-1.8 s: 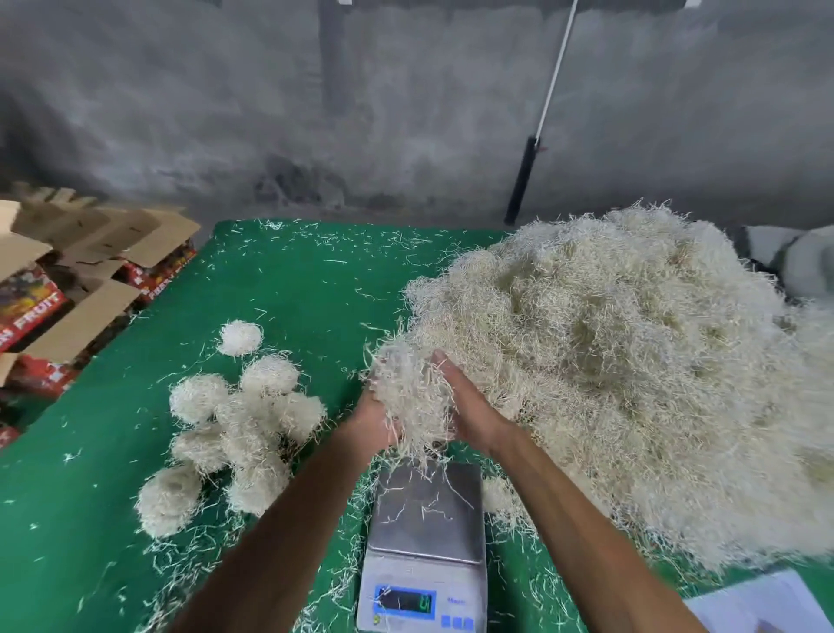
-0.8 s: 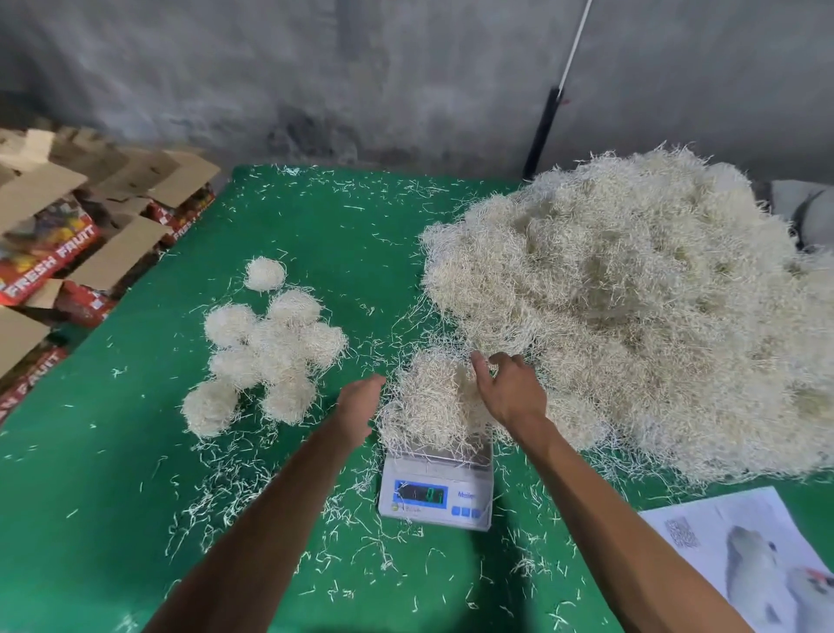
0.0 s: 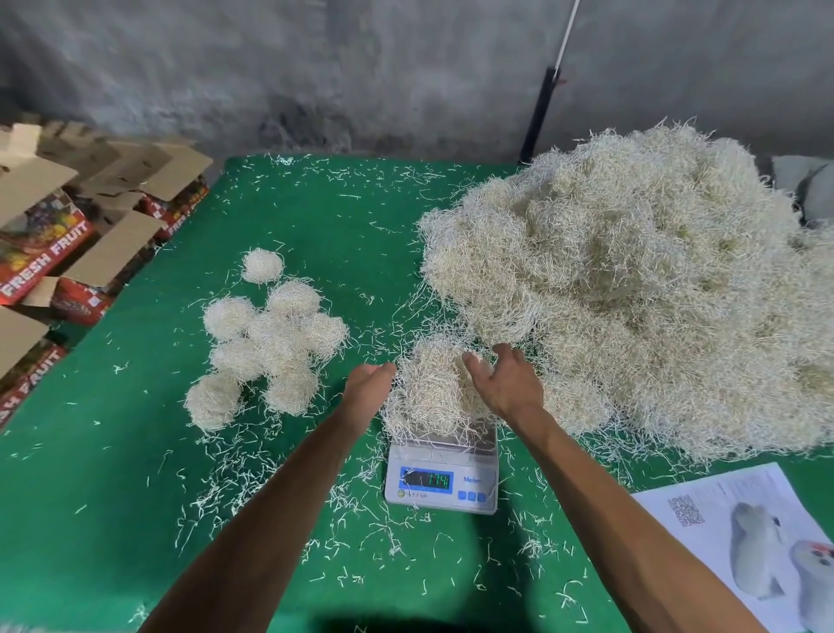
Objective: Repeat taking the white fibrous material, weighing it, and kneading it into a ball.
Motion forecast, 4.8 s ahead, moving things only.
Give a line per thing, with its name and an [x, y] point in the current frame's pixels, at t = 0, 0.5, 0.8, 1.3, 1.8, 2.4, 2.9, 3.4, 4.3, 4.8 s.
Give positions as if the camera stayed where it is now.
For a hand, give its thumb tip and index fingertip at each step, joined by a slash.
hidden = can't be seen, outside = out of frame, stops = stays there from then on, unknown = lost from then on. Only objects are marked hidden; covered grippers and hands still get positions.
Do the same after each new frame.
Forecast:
white fiber clump: [435, 392] [422, 386] [417, 364] [408, 328] [494, 342] [509, 328] [510, 327] [512, 332] [447, 395] [447, 395]
left hand: [393, 365]/[387, 379] [394, 370]/[397, 372] [406, 351]/[382, 315] [347, 305]/[310, 276] [329, 294]/[291, 297] [349, 433]/[337, 394] [342, 353]/[336, 355] [408, 321]/[377, 291] [424, 358]/[406, 372] [419, 353]/[402, 359]
right hand: [464, 353]/[497, 347] [417, 396]/[449, 352] [417, 368]/[435, 323] [446, 351]/[466, 315] [508, 336]/[528, 334] [533, 325]/[533, 333] [538, 330]/[549, 343] [535, 335]/[535, 350] [491, 347]/[494, 371] [492, 353]/[495, 371]

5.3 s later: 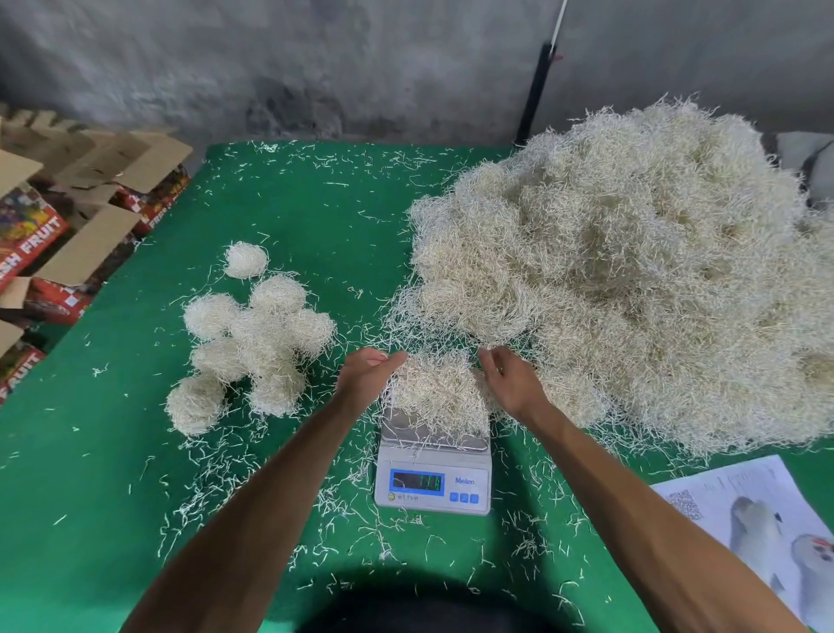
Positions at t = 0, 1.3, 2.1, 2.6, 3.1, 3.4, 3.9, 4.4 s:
white fiber clump: [437, 395] [452, 361] [513, 340] [521, 344] [458, 352] [443, 379] [442, 393] [442, 393]
left hand: [405, 355]/[388, 364] [382, 342]/[378, 312] [322, 345]/[317, 354] [381, 263]/[371, 272] [454, 312]/[448, 337] [432, 352]/[430, 347] [410, 356]/[393, 360] [408, 355]/[393, 360]
right hand: [479, 349]/[482, 365] [450, 325]/[488, 317] [544, 308]/[518, 313] [540, 312]/[523, 316] [479, 303]/[456, 324] [459, 339]/[486, 334] [467, 350]/[485, 358] [461, 349]/[481, 351]

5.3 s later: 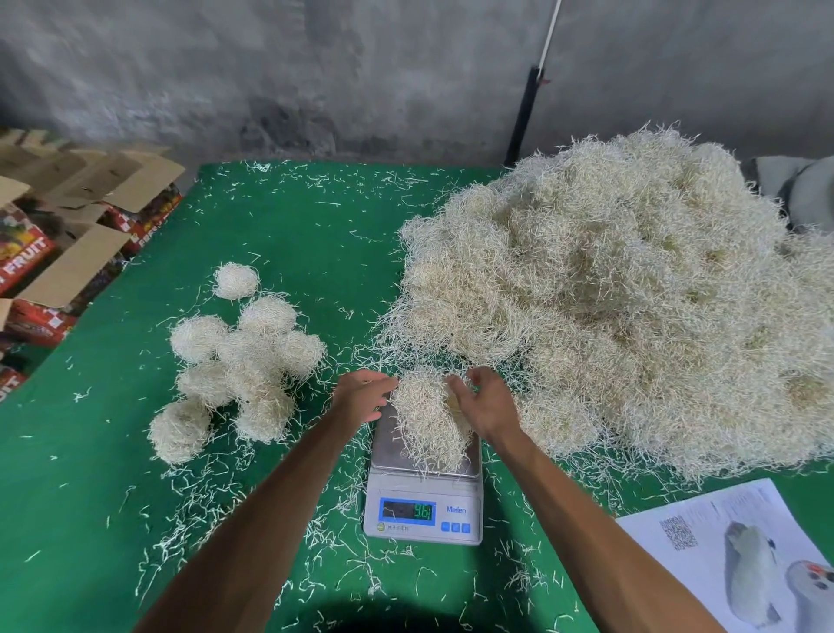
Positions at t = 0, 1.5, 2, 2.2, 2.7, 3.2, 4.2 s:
small white fiber tuft: hidden [398, 266] [382, 283] [405, 318] hidden hidden hidden
left hand: [398, 381]/[390, 380] [398, 276]/[393, 277] [370, 290]/[372, 290] [389, 324]/[398, 324] [380, 377]/[385, 372] [388, 387]/[390, 384] [388, 402]/[392, 402]
right hand: [448, 374]/[466, 373] [411, 280]/[415, 255] [409, 290]/[399, 301] [405, 316]/[406, 325] [438, 390]/[446, 370] [485, 359]/[489, 356] [535, 402]/[539, 392]

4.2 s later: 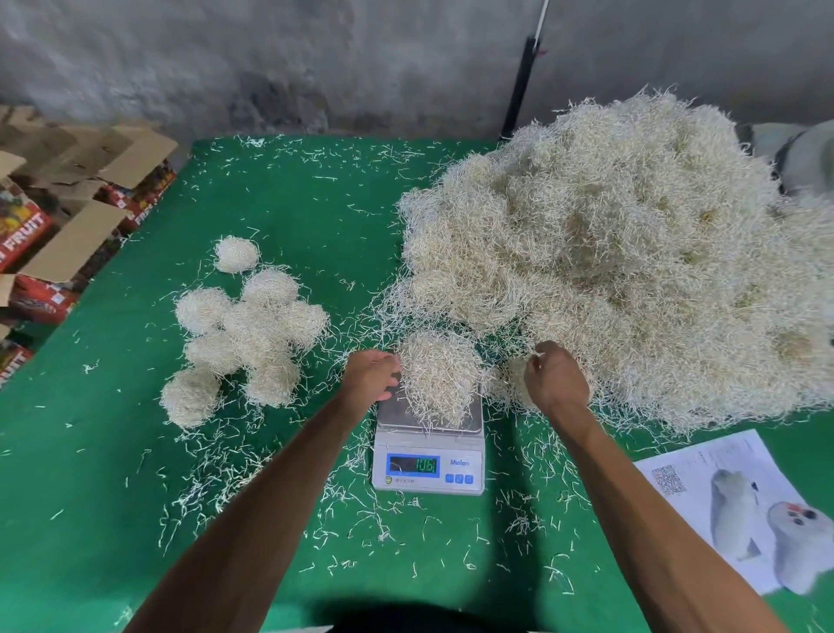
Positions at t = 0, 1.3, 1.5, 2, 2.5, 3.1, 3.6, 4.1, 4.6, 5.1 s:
white fiber clump: [439, 376] [367, 305] [373, 303] [406, 290] [389, 300] [411, 303] [363, 311] [329, 311] [268, 318] [211, 312]
left hand: [393, 363]/[396, 363] [358, 284]/[380, 301] [386, 303]/[402, 304] [365, 270]/[413, 301] [373, 280]/[408, 293] [333, 292]/[355, 301] [351, 273]/[375, 271] [318, 294]/[329, 286] [249, 293]/[265, 298] [161, 298]/[169, 303]
right hand: [533, 360]/[537, 351] [368, 334]/[369, 313] [350, 294]/[359, 271] [410, 250]/[413, 249] [365, 266]/[369, 269] [398, 272]/[402, 266] [358, 295]/[343, 278] [289, 296]/[287, 265] [255, 301]/[238, 283] [230, 283]/[236, 264]

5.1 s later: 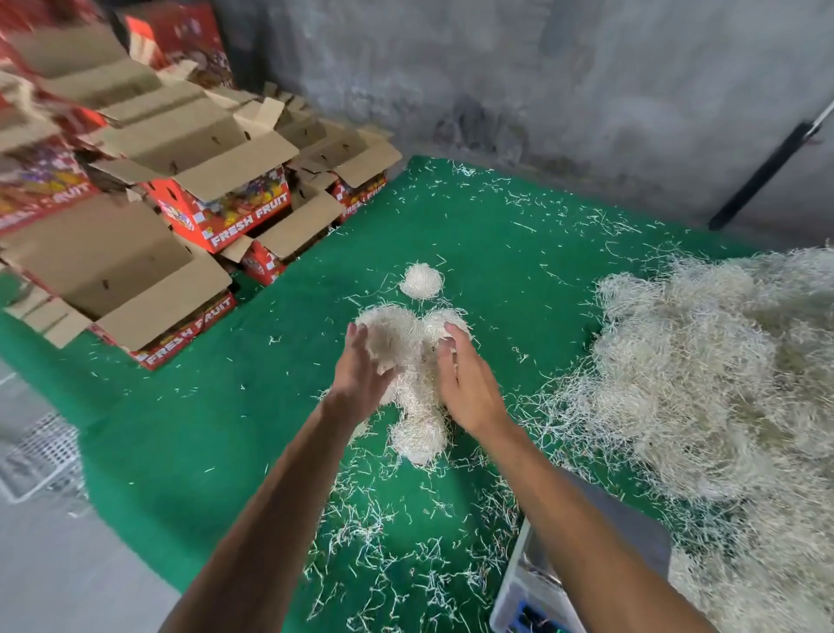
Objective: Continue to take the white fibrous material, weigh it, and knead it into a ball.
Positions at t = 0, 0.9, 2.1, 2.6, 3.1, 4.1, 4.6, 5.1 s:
white fiber clump: [390, 339] [372, 336] stops
white fiber clump: hidden [651, 415] [554, 407] [598, 428] [599, 513] [653, 525] [647, 511] [614, 539]
left hand: [370, 330]/[369, 329] [651, 389]/[638, 376] [575, 375]/[571, 386] [616, 441]/[613, 406] [573, 524]/[612, 467] [576, 606]/[550, 594] [586, 504]/[573, 478] [558, 509]/[546, 523]
right hand: [441, 345]/[447, 320] [679, 425]/[697, 409] [659, 476]/[661, 463] [609, 440]/[593, 419] [610, 530]/[640, 492] [714, 537]/[738, 550] [680, 529]/[708, 505] [717, 564]/[700, 558]

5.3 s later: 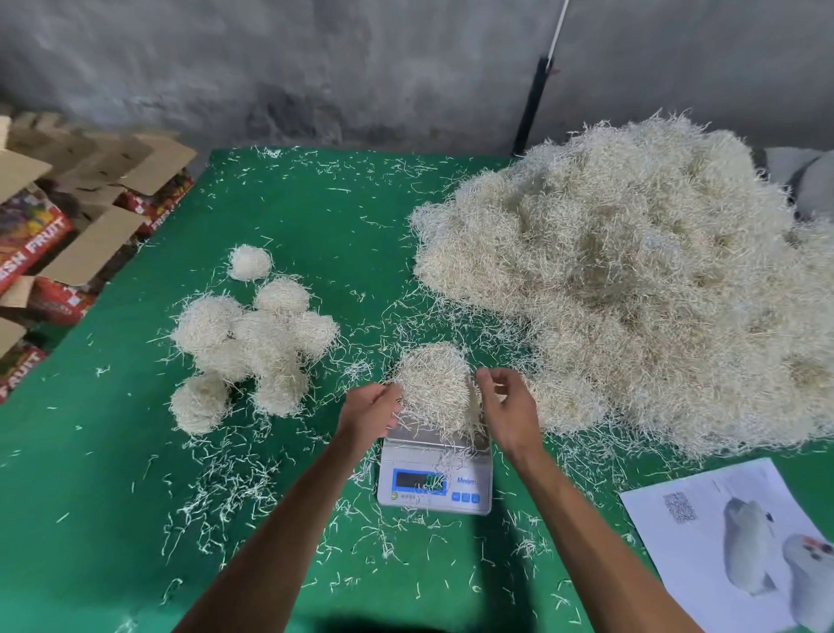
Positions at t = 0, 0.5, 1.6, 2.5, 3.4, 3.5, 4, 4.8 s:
white fiber clump: [435, 388] [432, 388] [393, 363] [379, 359] [293, 371] [303, 369] [379, 348] [432, 359]
left hand: [397, 387]/[396, 400] [400, 389]/[398, 404] [394, 351]/[395, 358] [370, 334]/[381, 340] [271, 347]/[295, 357] [285, 353]/[304, 356] [372, 326]/[383, 346] [431, 326]/[434, 326]
right hand: [481, 370]/[485, 372] [465, 373]/[481, 371] [422, 330]/[427, 311] [410, 329]/[412, 318] [490, 309]/[490, 331] [496, 314]/[493, 324] [509, 353]/[542, 336] [455, 294]/[414, 318]

